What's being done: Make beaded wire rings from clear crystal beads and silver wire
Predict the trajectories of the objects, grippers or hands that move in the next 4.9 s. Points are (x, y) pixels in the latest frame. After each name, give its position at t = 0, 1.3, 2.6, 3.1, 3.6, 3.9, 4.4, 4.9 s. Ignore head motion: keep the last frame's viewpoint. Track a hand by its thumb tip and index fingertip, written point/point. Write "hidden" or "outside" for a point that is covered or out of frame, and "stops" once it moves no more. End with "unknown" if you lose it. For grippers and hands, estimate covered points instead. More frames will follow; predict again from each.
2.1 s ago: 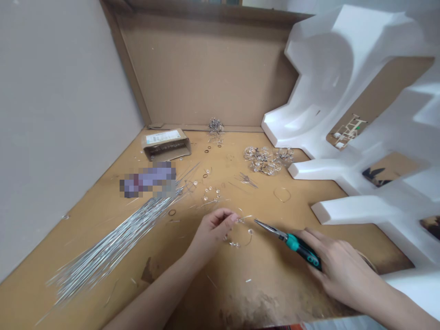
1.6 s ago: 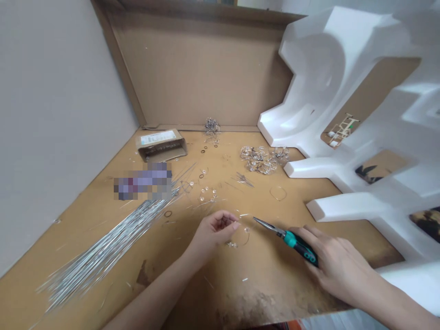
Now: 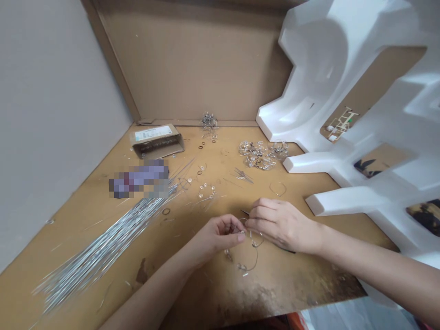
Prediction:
green-handled needle-nose pliers: (267, 222) (267, 222) (265, 223) (291, 218) (275, 227) (276, 228) (280, 229) (281, 228)
wire ring with clear beads: (243, 251) (243, 256) (245, 251) (239, 240) (238, 240) (238, 241) (241, 236) (242, 238)
left hand: (247, 236)/(244, 234) (248, 239)/(245, 238) (243, 224)/(241, 230) (238, 219)/(234, 225) (240, 220)/(238, 225) (241, 221)/(239, 226) (244, 226)/(242, 225) (247, 230)/(246, 231)
right hand: (256, 229)/(245, 227) (256, 234)/(250, 233) (276, 239)/(266, 210) (296, 223)/(284, 210) (287, 225)/(280, 218) (287, 231)/(284, 227) (289, 234)/(286, 226) (291, 233)/(284, 221)

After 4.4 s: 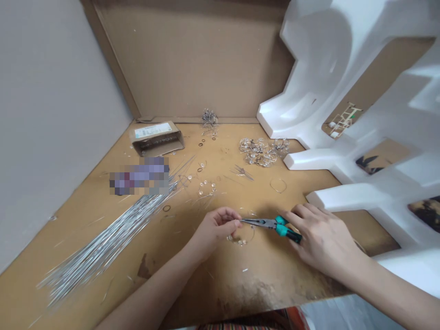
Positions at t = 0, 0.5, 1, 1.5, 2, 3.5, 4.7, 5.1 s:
wire ring with clear beads: (240, 232) (241, 234) (241, 237) (243, 242) (244, 245) (245, 246) (247, 240) (246, 241)
left hand: (244, 223)/(241, 221) (247, 226)/(245, 228) (240, 219)/(242, 222) (241, 222)/(243, 226) (242, 225)/(245, 230) (243, 225)/(245, 230) (248, 227)/(246, 231) (247, 227)/(243, 233)
right hand: (288, 230)/(285, 222) (291, 230)/(283, 217) (295, 224)/(284, 210) (284, 226)/(276, 213) (297, 219)/(278, 208) (303, 219)/(285, 211) (302, 224)/(292, 220) (297, 227)/(287, 220)

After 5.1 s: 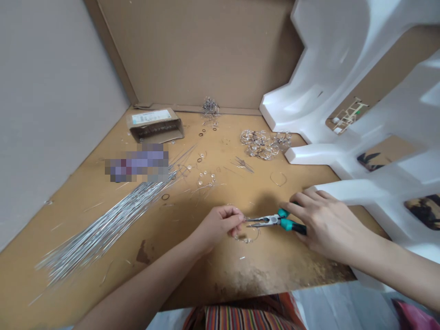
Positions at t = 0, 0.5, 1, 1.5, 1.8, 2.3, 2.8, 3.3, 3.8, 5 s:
green-handled needle-nose pliers: (283, 219) (284, 216) (285, 216) (285, 218) (287, 219) (289, 221) (292, 213) (271, 210) (268, 205) (273, 201)
wire ring with clear beads: (245, 231) (244, 239) (245, 243) (245, 245) (246, 250) (245, 253) (245, 235) (245, 231) (247, 227) (245, 223)
left hand: (246, 217)/(242, 223) (245, 219)/(244, 225) (247, 222)/(245, 229) (247, 225)/(245, 231) (249, 227)/(247, 234) (250, 228)/(248, 237) (245, 215)/(243, 223) (244, 212)/(242, 221) (242, 208)/(243, 215) (235, 203)/(237, 209)
right hand: (295, 219)/(286, 212) (301, 210)/(283, 202) (306, 214)/(286, 205) (305, 214)/(284, 204) (307, 216)/(285, 206) (311, 218)/(292, 213) (302, 214)/(294, 207) (272, 214)/(272, 201) (267, 212)/(263, 197) (250, 201)/(246, 209)

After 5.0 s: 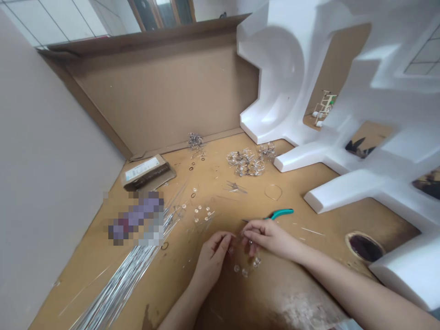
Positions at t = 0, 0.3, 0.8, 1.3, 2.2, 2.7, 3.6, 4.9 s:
left hand: (231, 236)/(236, 241) (239, 245)/(241, 252) (236, 242)/(235, 247) (235, 241)/(235, 249) (231, 236)/(230, 243) (231, 239)/(232, 246) (229, 235)/(231, 238) (240, 201)/(237, 202)
right hand: (244, 233)/(244, 240) (243, 240)/(242, 249) (245, 243)/(246, 242) (246, 242)/(244, 234) (253, 225)/(248, 225) (242, 186)/(244, 183) (248, 195)/(248, 193) (246, 205)/(249, 206)

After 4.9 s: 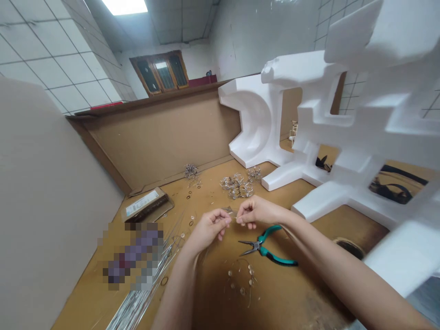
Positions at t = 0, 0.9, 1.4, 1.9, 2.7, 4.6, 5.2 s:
green-handled needle-nose pliers: (263, 246) (263, 246) (263, 246) (263, 231) (263, 207) hidden (263, 210)
left hand: (232, 219)/(229, 221) (232, 212)/(231, 212) (234, 215)/(233, 217) (230, 213)/(227, 217) (222, 208)/(220, 212) (234, 220)/(232, 226) (229, 214)/(225, 225)

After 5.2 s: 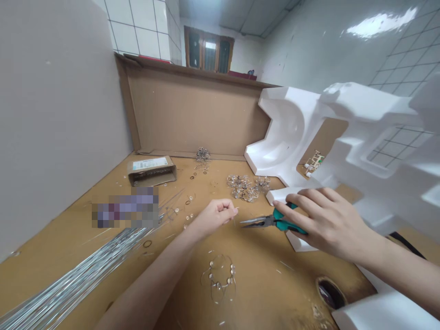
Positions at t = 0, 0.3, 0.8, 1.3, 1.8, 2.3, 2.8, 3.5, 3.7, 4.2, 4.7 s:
green-handled needle-nose pliers: (279, 220) (273, 221) (273, 222) (276, 228) (263, 240) (265, 245) stops
short silver wire piece: (240, 212) (240, 211) (245, 212) (240, 215) (240, 225) (237, 237) (234, 232) (226, 249) (225, 251) (225, 252) (227, 254)
left hand: (241, 209)/(231, 218) (243, 211)/(233, 220) (242, 212)/(234, 221) (239, 212)/(232, 220) (245, 219)/(236, 225) (240, 240)/(232, 246) (222, 263)/(220, 260) (224, 247)/(221, 256) (224, 248)/(221, 257) (224, 251)/(221, 258) (227, 259)/(230, 256)
right hand: (291, 221)/(278, 205) (286, 221)/(272, 208) (283, 222)/(272, 210) (287, 240)/(271, 227) (262, 248)/(262, 233) (240, 238)/(236, 241) (236, 230)/(235, 232) (231, 251)/(228, 253) (231, 252)/(226, 255) (230, 255)/(228, 260) (230, 256)/(229, 261)

